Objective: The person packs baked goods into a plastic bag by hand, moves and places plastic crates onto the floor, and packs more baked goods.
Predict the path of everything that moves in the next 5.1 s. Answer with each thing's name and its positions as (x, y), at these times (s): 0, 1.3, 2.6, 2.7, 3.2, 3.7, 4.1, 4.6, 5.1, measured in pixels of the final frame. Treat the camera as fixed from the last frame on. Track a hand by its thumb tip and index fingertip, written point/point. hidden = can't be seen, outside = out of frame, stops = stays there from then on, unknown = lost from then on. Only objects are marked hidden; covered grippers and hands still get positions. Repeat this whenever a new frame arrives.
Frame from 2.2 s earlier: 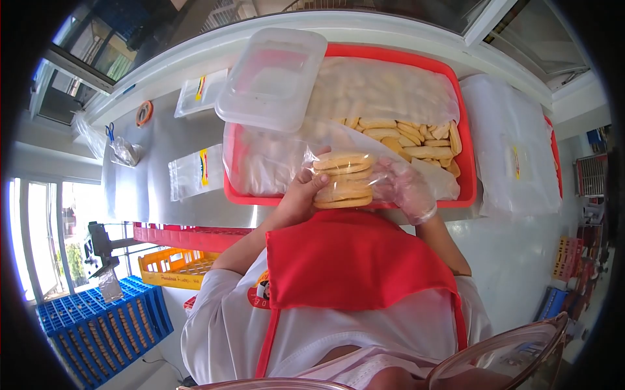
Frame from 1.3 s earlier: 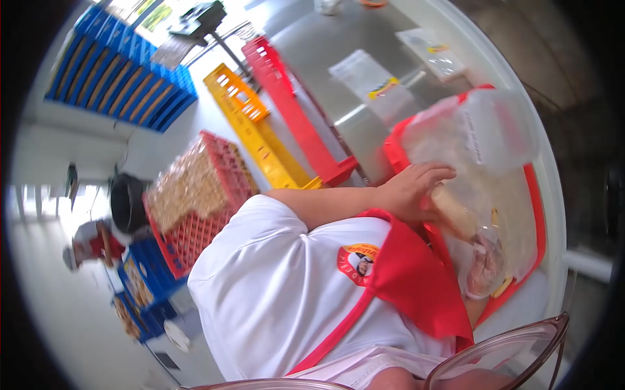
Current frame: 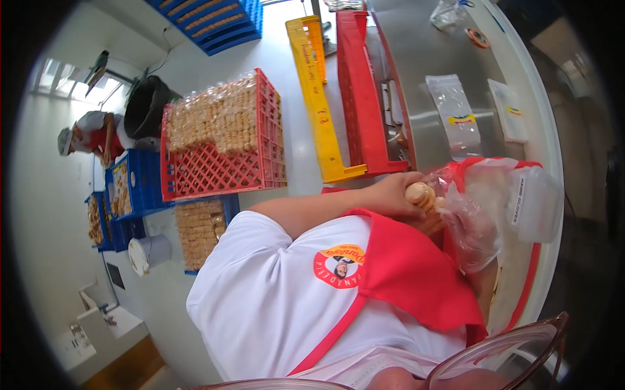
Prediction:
clear plastic bag of biscuits: (430, 200) (449, 214) (389, 278) (385, 278) (357, 217) (330, 239) (312, 257) (296, 310) (274, 336)
red plastic crate: (363, 97) (358, 91) (387, 117) (387, 117) (377, 92) (361, 100) (362, 119) (359, 164) hidden
yellow plastic crate: (317, 102) (317, 102) (317, 102) (317, 102) (324, 101) (323, 112) (326, 132) (325, 161) hidden
left hand: (422, 219)/(429, 193) (373, 147)/(378, 135) (320, 148)/(359, 143) unknown
right hand: (446, 216)/(446, 206) (466, 238)/(467, 230) (379, 296)/(394, 295) (376, 296)/(389, 297) (345, 232)/(356, 236) (310, 248)/(317, 256) (290, 269)/(296, 273) (277, 315)/(280, 318) (257, 340)/(253, 341)

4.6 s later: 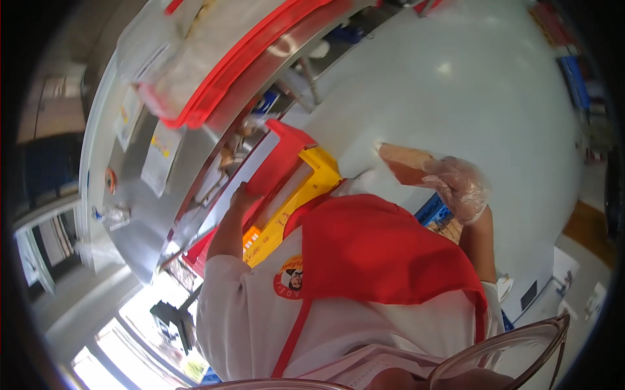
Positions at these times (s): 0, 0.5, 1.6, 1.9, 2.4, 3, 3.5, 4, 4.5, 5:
clear plastic bag of biscuits: (408, 165) (466, 151) (479, 85) (493, 77) (519, 77) (507, 71) (499, 67) (493, 57) stops
red plastic crate: (259, 190) hidden (301, 120) (328, 104) (373, 62) (379, 67) (377, 54) (371, 51) (383, 60) (379, 63)
yellow plastic crate: (291, 205) hidden (315, 154) (335, 137) (389, 98) (399, 100) (400, 85) (395, 86) (399, 87) (393, 84)
right hand: (429, 181)/(429, 177) (482, 167)/(487, 169) (492, 90)/(493, 91) (505, 83)/(507, 84) (526, 82)/(526, 83) (516, 76)/(517, 77) (507, 71)/(508, 73) (499, 59)/(499, 61) (504, 64)/(505, 68) (504, 65)/(506, 68)

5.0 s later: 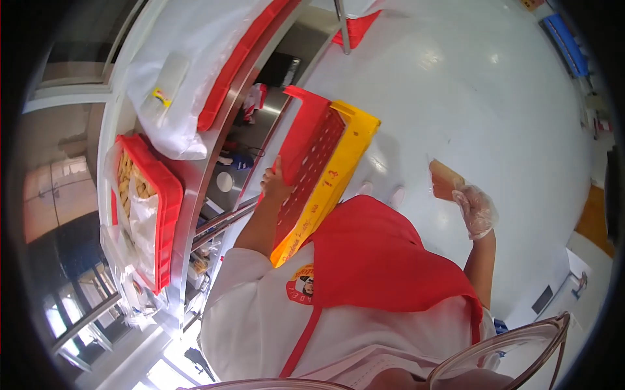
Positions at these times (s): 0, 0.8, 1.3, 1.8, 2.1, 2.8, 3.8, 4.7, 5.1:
clear plastic bag of biscuits: (446, 181) (432, 199) (319, 213) (329, 249) (331, 276) (315, 320) (328, 362) (377, 304) (353, 279)
red plastic crate: (301, 164) (293, 178) (293, 178) (293, 178) (293, 178) (293, 178) (293, 178) (288, 191) (302, 191)
yellow plastic crate: (324, 183) (322, 204) (322, 204) (322, 204) (322, 204) (322, 204) (319, 214) (330, 213) (349, 214)
left hand: (293, 189)/(277, 156) (275, 215)/(249, 199) (306, 228)/(291, 206) (325, 252)/(318, 236) (327, 281)/(305, 265) (318, 327)/(288, 318) (327, 374)/(319, 365) (372, 315)/(361, 300) (347, 291)/(338, 274)
right hand: (460, 192)/(464, 196) (439, 205)/(446, 208) (345, 203)/(340, 199) (344, 240)/(339, 232) (339, 261)/(335, 259) (322, 317)/(306, 305) (327, 238)/(304, 221) (269, 213)/(266, 194) (296, 223)/(299, 204)

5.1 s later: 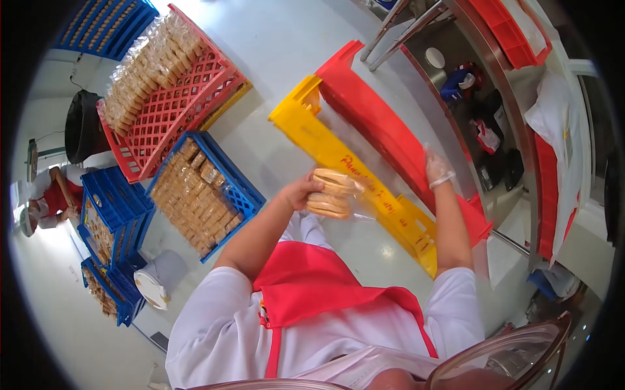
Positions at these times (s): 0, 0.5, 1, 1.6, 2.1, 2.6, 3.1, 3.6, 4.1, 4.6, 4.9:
clear plastic bag of biscuits: (333, 194) (312, 212) (290, 238) (292, 275) (283, 282) (279, 293) (265, 296) (315, 286) (333, 274) (352, 231) (366, 206)
red plastic crate: (400, 136) (378, 155) (357, 189) (354, 239) (358, 260) (352, 270) (348, 281) (385, 263) (397, 256) (399, 253) (400, 243)
yellow plastic crate: (356, 175) (339, 193) (321, 224) (314, 267) (334, 275) (324, 288) (312, 300) (355, 279) (367, 271) (370, 260) (372, 241)
left hand: (322, 185)/(332, 167) (300, 208)/(311, 193) (283, 238)/(297, 226) (286, 277)/(296, 268) (281, 282)/(291, 275) (276, 295)/(286, 288) (259, 298)/(274, 289) (313, 295)/(326, 284) (340, 282)/(348, 274) (366, 230)/(367, 231) (375, 206)/(376, 210)
right hand: (426, 147)/(427, 151) (403, 178)/(408, 180) (357, 244)/(382, 232) (336, 297)/(357, 286) (321, 310)/(336, 306) (324, 316)/(338, 311) (337, 317)/(346, 315) (391, 290)/(407, 283) (408, 280)/(427, 273) (422, 270)/(431, 271) (423, 258)/(428, 262)

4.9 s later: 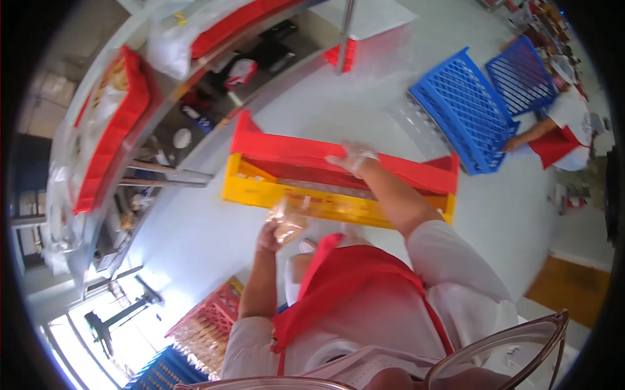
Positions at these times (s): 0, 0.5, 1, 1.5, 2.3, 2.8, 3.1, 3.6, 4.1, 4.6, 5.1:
clear plastic bag of biscuits: (287, 220) (184, 223) (88, 134) (91, 131) (91, 131) (91, 131) (91, 131) hidden hidden hidden hidden
red plastic crate: (342, 164) (319, 160) (320, 169) (319, 159) (357, 171) (360, 180) (390, 194) (479, 238) (541, 231) (576, 197) (560, 164)
yellow plastic crate: (334, 200) (312, 200) (315, 202) (311, 197) (348, 208) (345, 222) (359, 241) (433, 268) (518, 235) (556, 192) (545, 162)
left hand: (275, 223)/(288, 214) (164, 227)/(173, 201) (75, 138)/(83, 130) (80, 122)/(67, 124) (237, 146)/(231, 150) (225, 157)/(222, 164) (236, 126)/(229, 129) (405, 55)/(393, 53) (538, 111)/(526, 108) (575, 99)/(566, 98) (543, 80)/(532, 76)
right hand: (331, 161)/(345, 144) (322, 162)/(341, 146) (323, 165)/(344, 149) (326, 159)/(347, 150) (450, 187)/(453, 198) (455, 213)/(452, 227) (487, 252)/(477, 265) (504, 352)/(493, 356) (527, 341)/(513, 352) (560, 325)/(546, 342) (562, 275)/(551, 282)

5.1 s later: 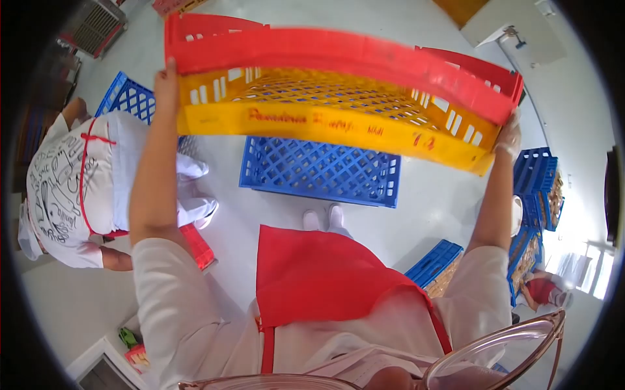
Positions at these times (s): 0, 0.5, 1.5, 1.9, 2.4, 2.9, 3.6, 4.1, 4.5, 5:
red plastic crate: (344, 60) (325, 113) (324, 113) (323, 101) (327, 100) (332, 100) (331, 93) (349, 96) (349, 110) (352, 187)
yellow plastic crate: (337, 112) (324, 125) (321, 121) (322, 107) (325, 106) (331, 105) (329, 98) (349, 101) (348, 119) (352, 197)
blue plastic crate: (322, 156) (322, 156) (322, 156) (322, 156) (322, 156) (322, 156) (322, 156) (324, 145) (322, 142) (322, 182)
left hand: (171, 60)/(172, 74) (202, 167)/(208, 159) (203, 132)/(200, 133) (233, 118)/(237, 125) (233, 113)/(236, 120) (226, 108)/(229, 115) (222, 95)/(228, 102) (221, 133)/(215, 135) (226, 155)/(220, 164) (237, 237)/(239, 236)
right hand: (518, 111)/(511, 116) (450, 185)/(450, 181) (427, 104)/(425, 111) (433, 119)/(429, 126) (434, 121)/(430, 128) (436, 126)/(431, 131) (443, 125)/(438, 131) (436, 151)/(443, 146) (444, 149)/(448, 144) (453, 173)/(457, 164)

